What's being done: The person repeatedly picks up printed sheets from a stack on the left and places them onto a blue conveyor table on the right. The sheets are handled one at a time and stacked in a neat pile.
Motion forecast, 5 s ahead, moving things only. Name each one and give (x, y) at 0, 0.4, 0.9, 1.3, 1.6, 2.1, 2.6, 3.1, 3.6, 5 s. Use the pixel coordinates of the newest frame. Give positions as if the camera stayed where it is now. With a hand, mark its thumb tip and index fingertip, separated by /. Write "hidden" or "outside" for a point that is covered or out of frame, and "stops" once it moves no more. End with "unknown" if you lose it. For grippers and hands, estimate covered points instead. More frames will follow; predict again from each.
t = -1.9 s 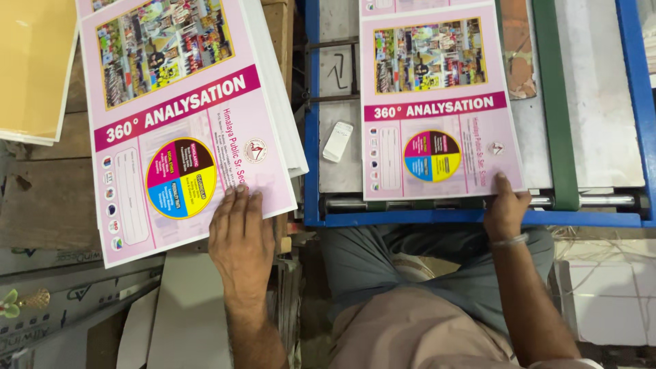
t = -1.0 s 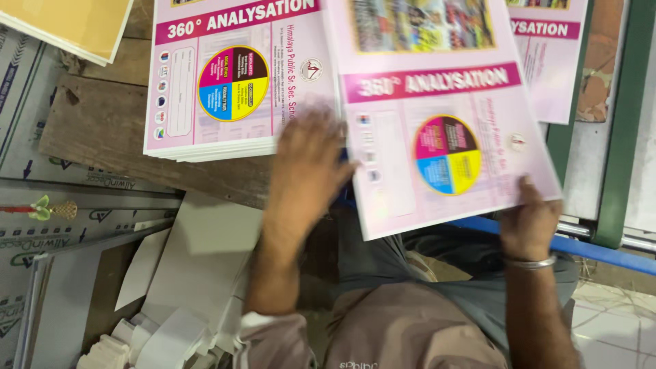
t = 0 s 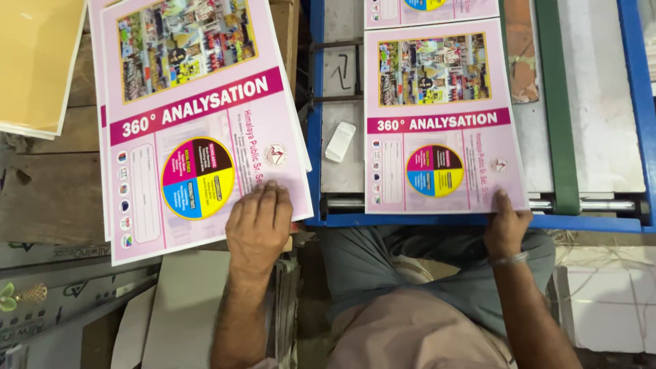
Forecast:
pink printed sheet: (439, 121) (423, 11) (423, 11) (423, 11) (423, 11) (423, 11) hidden hidden hidden hidden
pink printed sheet: (196, 108) (191, 108) (296, 105) (442, 107) (441, 143) (437, 105) (438, 41) (438, 41) (438, 41) hidden
pink printed sheet: hidden hidden (177, 89) (177, 89) (177, 89) (192, 96) (196, 99) (349, 101) (448, 139) (434, 12)
pink printed sheet: hidden hidden hidden hidden hidden hidden hidden (190, 87) (190, 87) (319, 88)
left hand: (281, 196)/(280, 186) (248, 214)/(252, 184) (396, 254)/(381, 207) (278, 194)/(262, 170) (278, 193)/(264, 177) (274, 194)/(259, 175) (238, 204)/(237, 175) (337, 212)/(313, 175) (279, 200)/(272, 171) (364, 229)/(345, 190)
right hand: (502, 190)/(504, 188) (487, 178)/(481, 173) (403, 202)/(397, 174) (505, 177)/(513, 162) (504, 221)/(512, 206) (489, 176)/(490, 171) (464, 188)/(454, 179) (463, 175)/(464, 154) (514, 216)/(519, 203) (422, 183)/(415, 165)

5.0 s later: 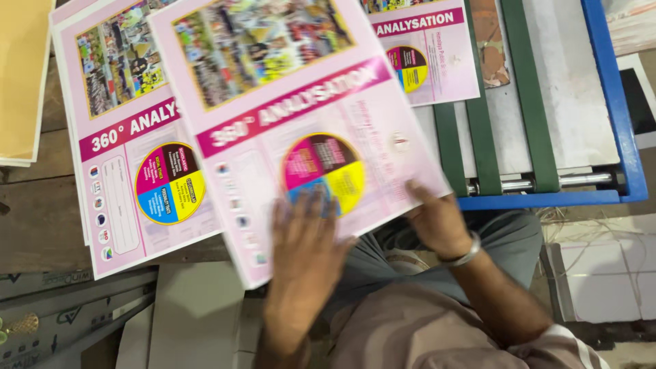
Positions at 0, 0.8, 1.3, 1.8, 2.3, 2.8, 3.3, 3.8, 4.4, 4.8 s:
pink printed sheet: (294, 107) (420, 132) (412, 88) (378, 16) (378, 16) (378, 16) hidden hidden hidden hidden
pink printed sheet: (159, 121) (159, 121) (170, 122) (268, 133) (411, 108) (417, 133) (408, 87) (368, 41) stops
pink printed sheet: hidden hidden hidden (155, 120) (155, 120) (155, 120) (166, 122) (256, 136) (426, 122) (413, 131)
left hand: (355, 239)/(332, 201) (263, 216)/(258, 192) (268, 225)/(259, 196) (391, 245)/(379, 205) (264, 210)/(247, 179) (259, 219)/(252, 194) (255, 226)/(248, 193) (385, 242)/(376, 203) (263, 205)/(255, 180) (261, 213)/(258, 192)
right hand: (410, 186)/(402, 167) (489, 204)/(490, 196) (475, 163)/(469, 162) (395, 214)/(376, 201) (494, 173)/(498, 159) (490, 203)/(493, 193) (477, 160)/(470, 158) (400, 212)/(382, 190) (499, 189)/(503, 174) (485, 200)/(488, 191)

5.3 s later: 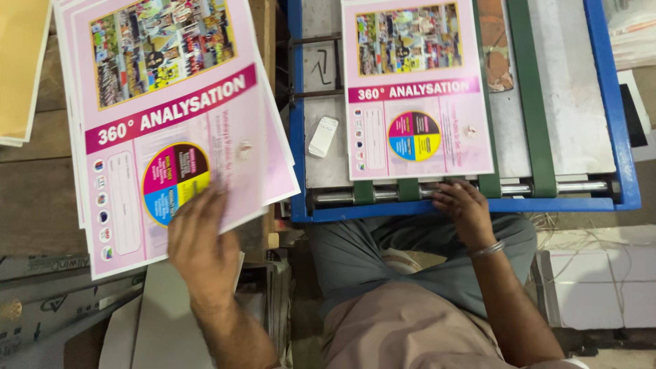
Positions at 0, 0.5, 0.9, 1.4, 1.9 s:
pink printed sheet: (172, 110) (297, 106) (428, 108) (420, 145) (415, 99)
left hand: (227, 215)/(224, 190) (385, 250)/(368, 208) (263, 200)/(250, 172) (256, 215)/(254, 190) (236, 218)/(231, 188)
right hand: (456, 185)/(449, 181) (403, 197)/(401, 169) (488, 178)/(495, 164) (477, 217)/(485, 203) (463, 184)/(455, 184)

